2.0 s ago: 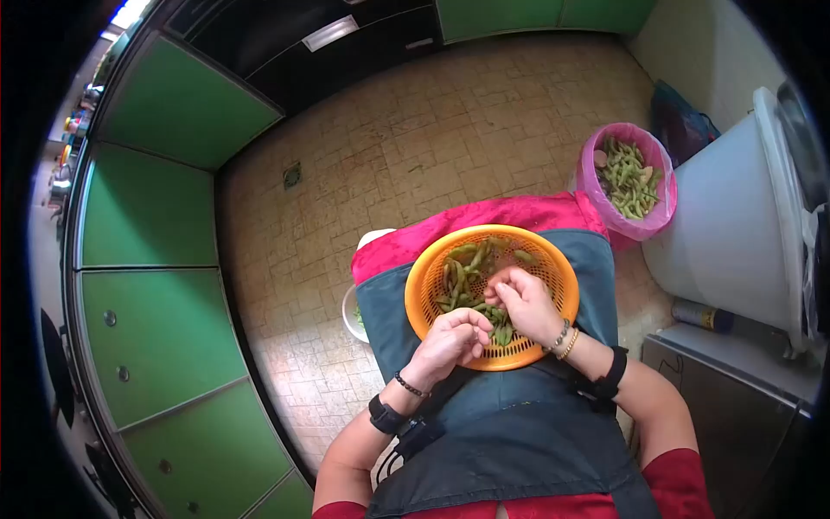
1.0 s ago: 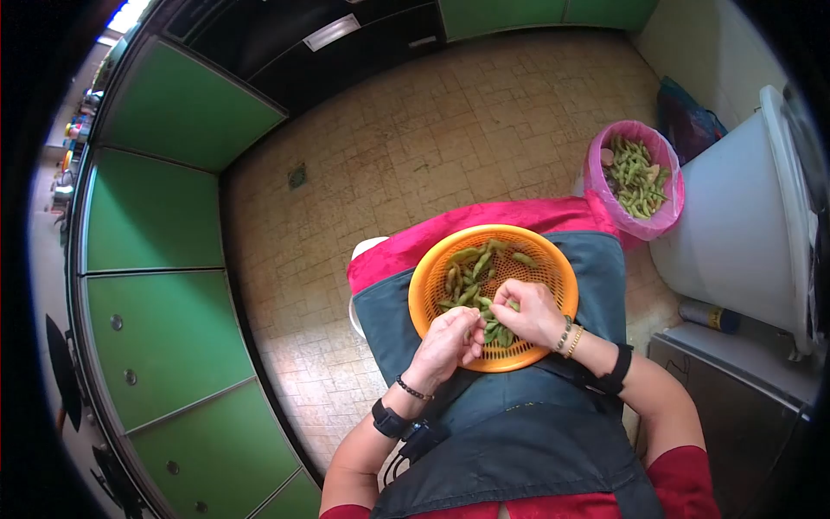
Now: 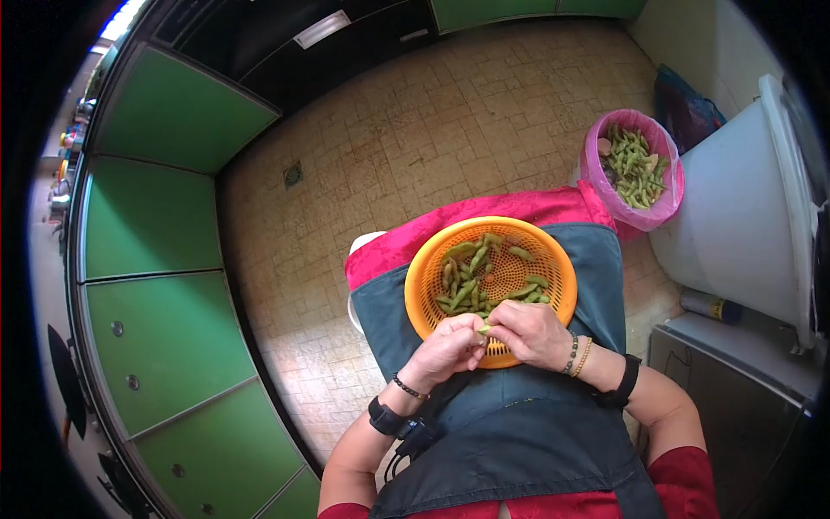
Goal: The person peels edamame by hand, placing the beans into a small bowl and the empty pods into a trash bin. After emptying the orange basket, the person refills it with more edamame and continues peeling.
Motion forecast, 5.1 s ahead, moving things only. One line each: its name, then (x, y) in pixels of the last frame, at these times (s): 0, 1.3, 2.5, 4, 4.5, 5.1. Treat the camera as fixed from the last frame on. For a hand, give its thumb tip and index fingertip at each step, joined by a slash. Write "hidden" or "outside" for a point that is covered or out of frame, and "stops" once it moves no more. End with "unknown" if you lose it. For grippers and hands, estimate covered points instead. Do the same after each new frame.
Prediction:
right hand: (493, 332)/(497, 325) (485, 309)/(497, 318) (607, 236)/(608, 220) (492, 324)/(494, 314) (486, 326)/(486, 320) (486, 301)/(486, 312)

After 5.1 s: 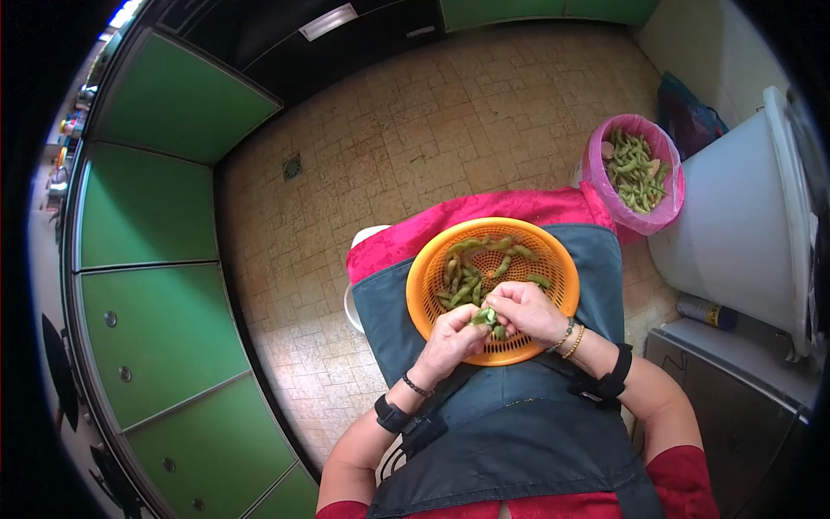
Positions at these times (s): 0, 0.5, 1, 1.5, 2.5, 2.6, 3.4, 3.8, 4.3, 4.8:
green edamame pod: hidden hidden hidden hidden (492, 313) (490, 316) (477, 311) (469, 309) (479, 305) (486, 308)
left hand: (486, 326)/(489, 325) (482, 309)/(486, 322) (481, 312)/(492, 316) (492, 325)/(495, 338) (476, 311)/(486, 330) (475, 312)/(485, 332) (471, 319)/(482, 323) (464, 316)/(473, 319) (476, 320)/(485, 316) (493, 310)/(482, 324)
right hand: (489, 299)/(488, 310) (488, 305)/(482, 304) (486, 307)/(479, 303) (480, 280)/(478, 273) (504, 320)/(508, 307) (503, 321)/(507, 309) (493, 320)/(496, 315) (490, 323)/(487, 316) (488, 291)/(496, 303) (498, 303)/(510, 308)

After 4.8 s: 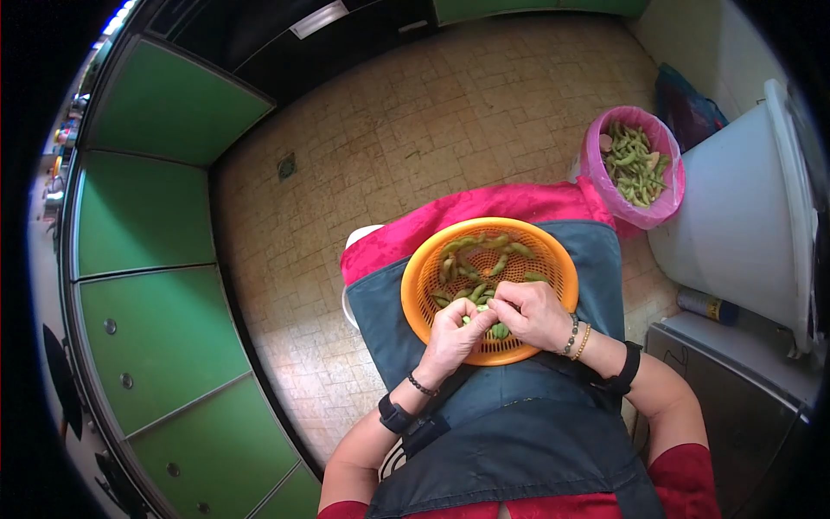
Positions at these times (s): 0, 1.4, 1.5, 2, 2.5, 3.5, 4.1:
green edamame pod: (482, 309) (494, 333) (494, 329) hidden hidden hidden hidden
left hand: (490, 310)/(479, 324) (483, 325)/(484, 337) (478, 319)/(484, 330) (474, 307)/(481, 326) (473, 314)/(484, 317) stops
right hand: (494, 303)/(507, 308) (503, 324)/(496, 325) (503, 317)/(497, 316) (679, 176)/(686, 157) (507, 290)/(500, 281) (494, 320)/(497, 313) (487, 320)/(493, 316)

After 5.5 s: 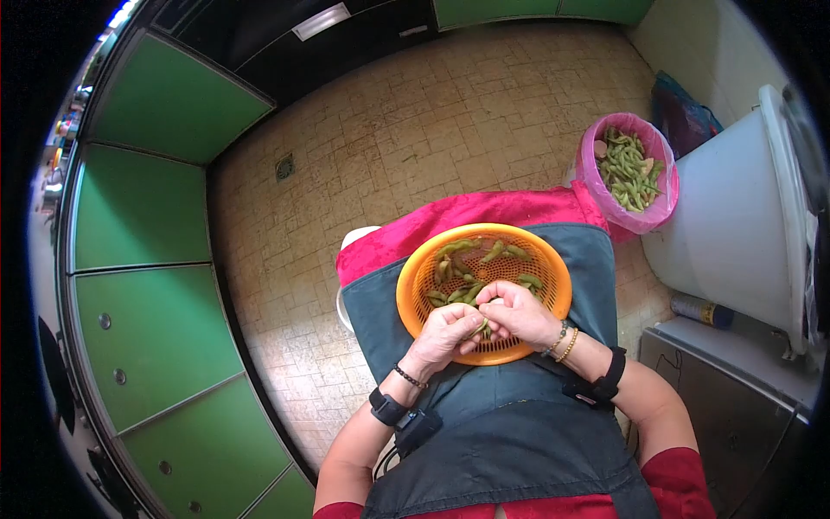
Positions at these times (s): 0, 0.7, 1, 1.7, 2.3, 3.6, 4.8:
green edamame pod: hidden hidden hidden (479, 303) (484, 322) (479, 319) (472, 312)
left hand: (479, 314)/(484, 323) (471, 312)/(480, 311) (475, 312)/(484, 309) (464, 300)/(474, 315) (476, 322)/(479, 329) (472, 320)/(472, 329) (468, 317)/(474, 325)
right hand: (482, 306)/(480, 305) (473, 315)/(467, 294) (491, 290)/(485, 278) (490, 307)/(489, 306) (496, 325)/(494, 318) (491, 323)/(489, 317) (479, 314)/(487, 313)

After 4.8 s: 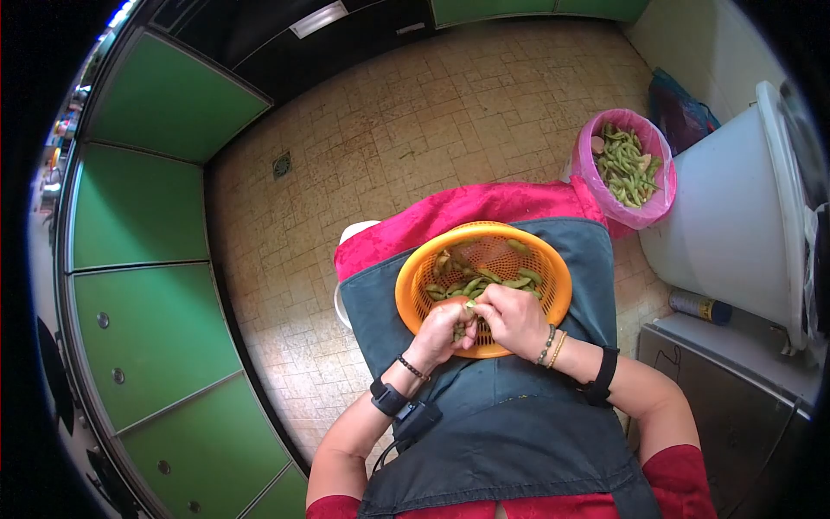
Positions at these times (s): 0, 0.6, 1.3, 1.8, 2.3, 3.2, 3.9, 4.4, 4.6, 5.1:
green edamame pod: (471, 306) (486, 315) hidden hidden hidden hidden hidden hidden hidden hidden
green edamame pod: hidden hidden hidden hidden (489, 292) (474, 305) (478, 305) (488, 315) (476, 314) hidden
left hand: (467, 311)/(473, 319) (486, 317)/(489, 325) (487, 317)/(492, 329) (482, 308)/(488, 323) (471, 293)/(479, 316) (471, 309)/(480, 313) (473, 312)/(479, 313) (485, 308)/(488, 320) (481, 305)/(486, 316) (481, 308)/(493, 312)
right hand: (478, 308)/(486, 307) (494, 315)/(495, 313) (565, 270)/(564, 256) (492, 281)/(496, 276) (497, 299)/(498, 290) (488, 315)/(490, 312) (487, 291)/(485, 302) (488, 299)/(486, 305) (484, 302)/(482, 300) (484, 305)/(482, 301)

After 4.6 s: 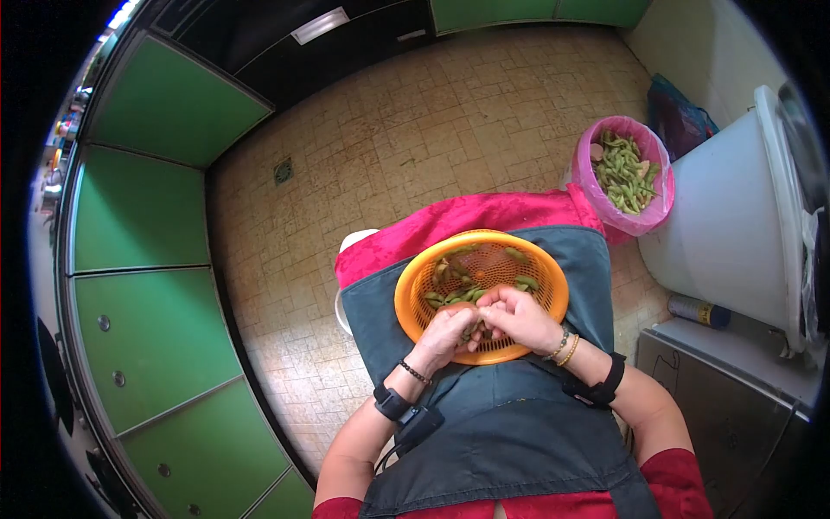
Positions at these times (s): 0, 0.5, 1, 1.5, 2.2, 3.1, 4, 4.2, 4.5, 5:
orange plastic basket: (481, 297) (481, 297) (481, 297) (483, 295) (484, 317) stops
left hand: (479, 312)/(485, 323) (480, 315)/(491, 320) (475, 323)/(488, 321) (413, 303)/(428, 304) (425, 310)/(440, 311) (458, 306)/(469, 309) (471, 309)/(474, 311) (467, 305)/(470, 307) (482, 320)/(485, 330) (470, 330)/(479, 332)
right hand: (483, 310)/(481, 308) (482, 312)/(481, 308) (495, 282)/(488, 291) (495, 365)/(495, 355) (479, 331)/(483, 330) (611, 230)/(607, 235) (491, 326)/(494, 317) (489, 335)/(490, 321) (496, 325)/(497, 314) (492, 333)/(494, 325)

